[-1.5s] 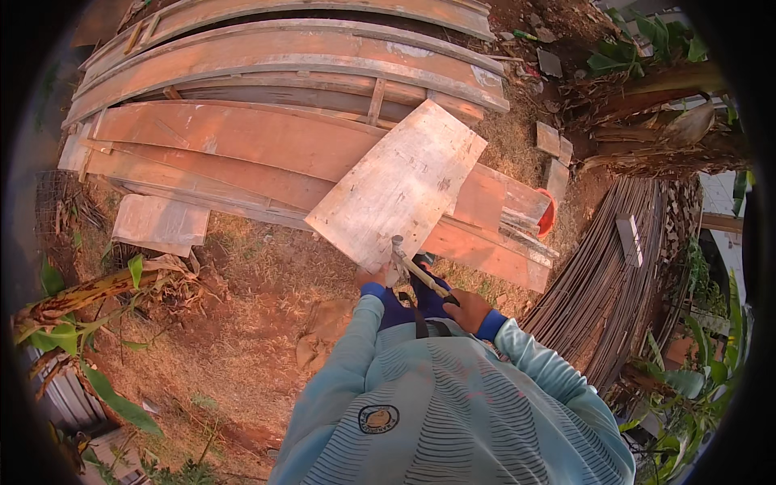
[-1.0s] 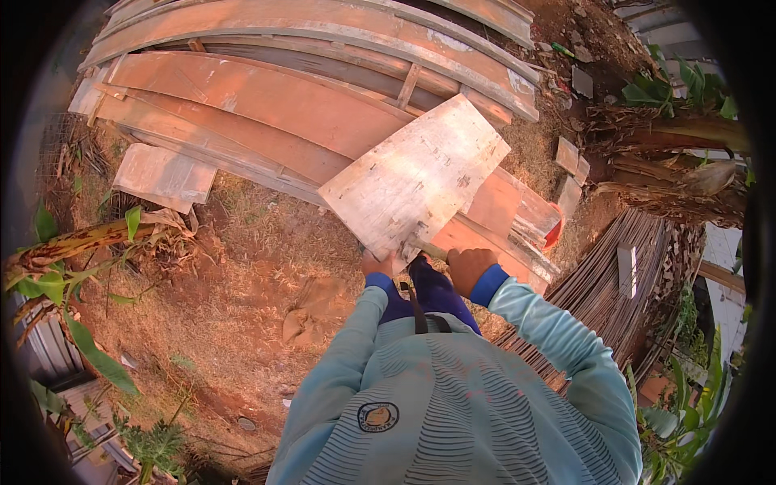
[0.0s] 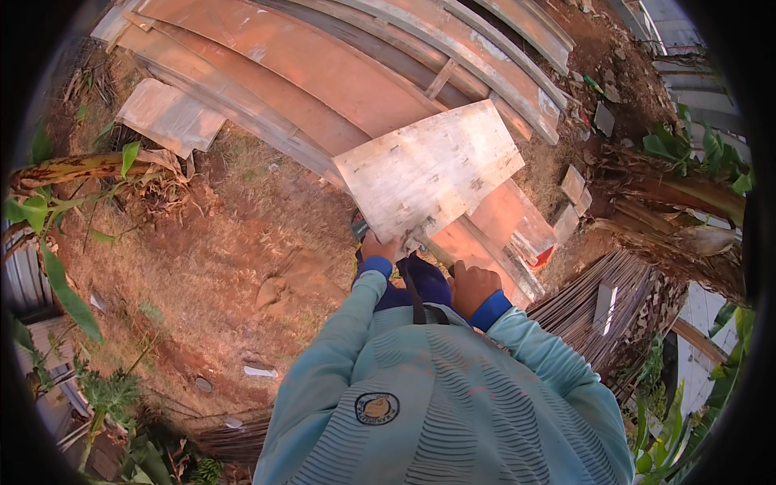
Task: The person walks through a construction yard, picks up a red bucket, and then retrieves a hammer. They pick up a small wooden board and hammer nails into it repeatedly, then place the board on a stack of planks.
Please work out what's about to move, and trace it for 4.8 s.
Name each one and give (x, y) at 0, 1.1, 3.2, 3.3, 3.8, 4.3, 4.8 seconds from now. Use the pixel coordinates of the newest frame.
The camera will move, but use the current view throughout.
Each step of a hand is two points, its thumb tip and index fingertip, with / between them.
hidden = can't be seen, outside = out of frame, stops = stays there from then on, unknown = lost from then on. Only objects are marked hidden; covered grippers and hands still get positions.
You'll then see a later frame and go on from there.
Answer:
pale plywood board: (427, 173) (429, 174) (462, 174) (469, 180) (464, 205) (562, 204) (630, 242)
claw hammer: (439, 255) (467, 242) (585, 263) (557, 236) (506, 178) (603, 213) (580, 248)
left hand: (397, 237)/(379, 229) (390, 239)/(375, 230) (415, 240)/(403, 229) (432, 244)/(421, 233) (441, 274)/(429, 260) (494, 273)/(480, 256) (617, 251)/(622, 215)
right hand: (451, 279)/(463, 272) (492, 260)/(497, 259) (578, 278)/(578, 277) (552, 267)/(549, 264) (515, 209)/(513, 214) (618, 272)/(606, 262) (584, 300)/(575, 291)

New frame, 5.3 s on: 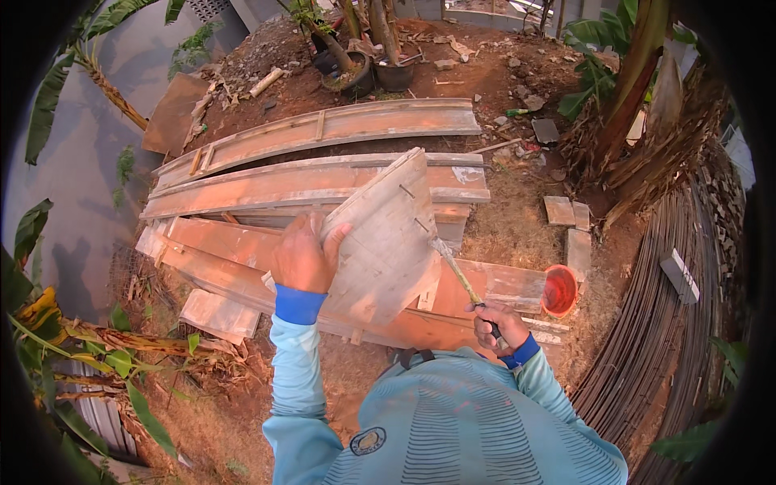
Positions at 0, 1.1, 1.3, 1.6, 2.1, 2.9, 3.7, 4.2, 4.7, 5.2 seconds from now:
pale plywood board: (378, 246) (396, 240) (400, 238) (390, 249) (394, 250) (365, 259) (352, 277) (333, 271) (368, 249) (380, 249)
claw hammer: (461, 280) (453, 270) (461, 273) (466, 288) (486, 259) (463, 261) (474, 292) (474, 307) (436, 258) (436, 269)
left hand: (347, 228)/(320, 225) (384, 212)/(352, 210) (382, 212)/(352, 209) (380, 228)/(350, 219) (388, 222)/(357, 221) (363, 228)/(333, 238) (348, 238)/(317, 232) (345, 210)/(318, 201) (339, 211)/(311, 209) (334, 225)/(311, 222)
right hand: (481, 310)/(470, 310) (468, 309)/(476, 310) (481, 315)/(486, 321) (491, 325)/(499, 326) (496, 304)/(502, 306) (436, 243)/(428, 253) (464, 299)/(473, 299) (471, 323)/(477, 325) (456, 282)/(467, 294) (454, 301)/(457, 307)

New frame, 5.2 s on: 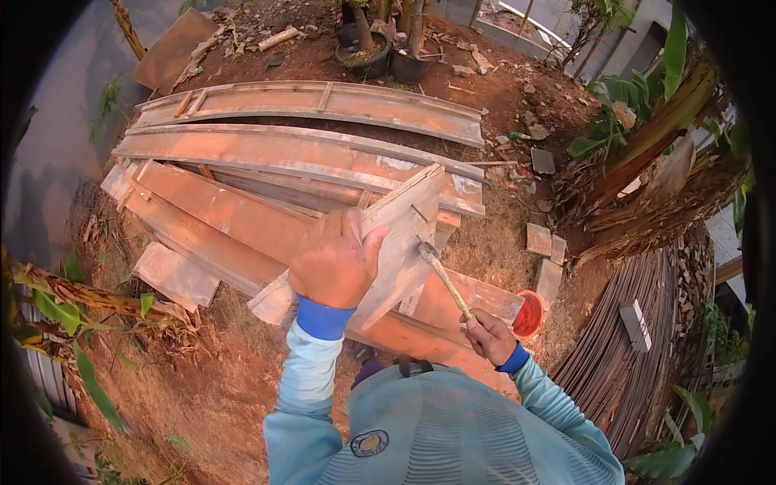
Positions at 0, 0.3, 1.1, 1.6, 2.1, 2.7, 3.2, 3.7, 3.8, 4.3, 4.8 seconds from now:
pale plywood board: (386, 249) (376, 243) (378, 245) (395, 248) (379, 244) (307, 247) (176, 310) (199, 379) (245, 393) stops
claw hammer: (449, 284) (450, 274) (460, 304) (476, 258) (436, 310) (468, 351) (466, 350) (456, 317) (455, 309) (435, 281) (447, 290)
left hand: (384, 226)/(356, 216) (389, 212)/(360, 206) (389, 215)/(360, 192) (398, 242)/(370, 220) (364, 230)/(337, 211) (291, 220)/(264, 217) (103, 398)/(107, 401) (267, 429)/(270, 433) (314, 415)/(311, 418) (354, 380)/(354, 380) (353, 366)/(352, 371)
right hand: (469, 321)/(467, 326) (473, 303)/(476, 307) (482, 334)/(481, 343) (525, 299)/(534, 313) (454, 335)/(455, 337) (477, 368)/(477, 377) (474, 361)/(477, 371) (461, 331)/(468, 340) (456, 325)/(463, 331) (426, 298)/(432, 306) (433, 299)/(437, 303)

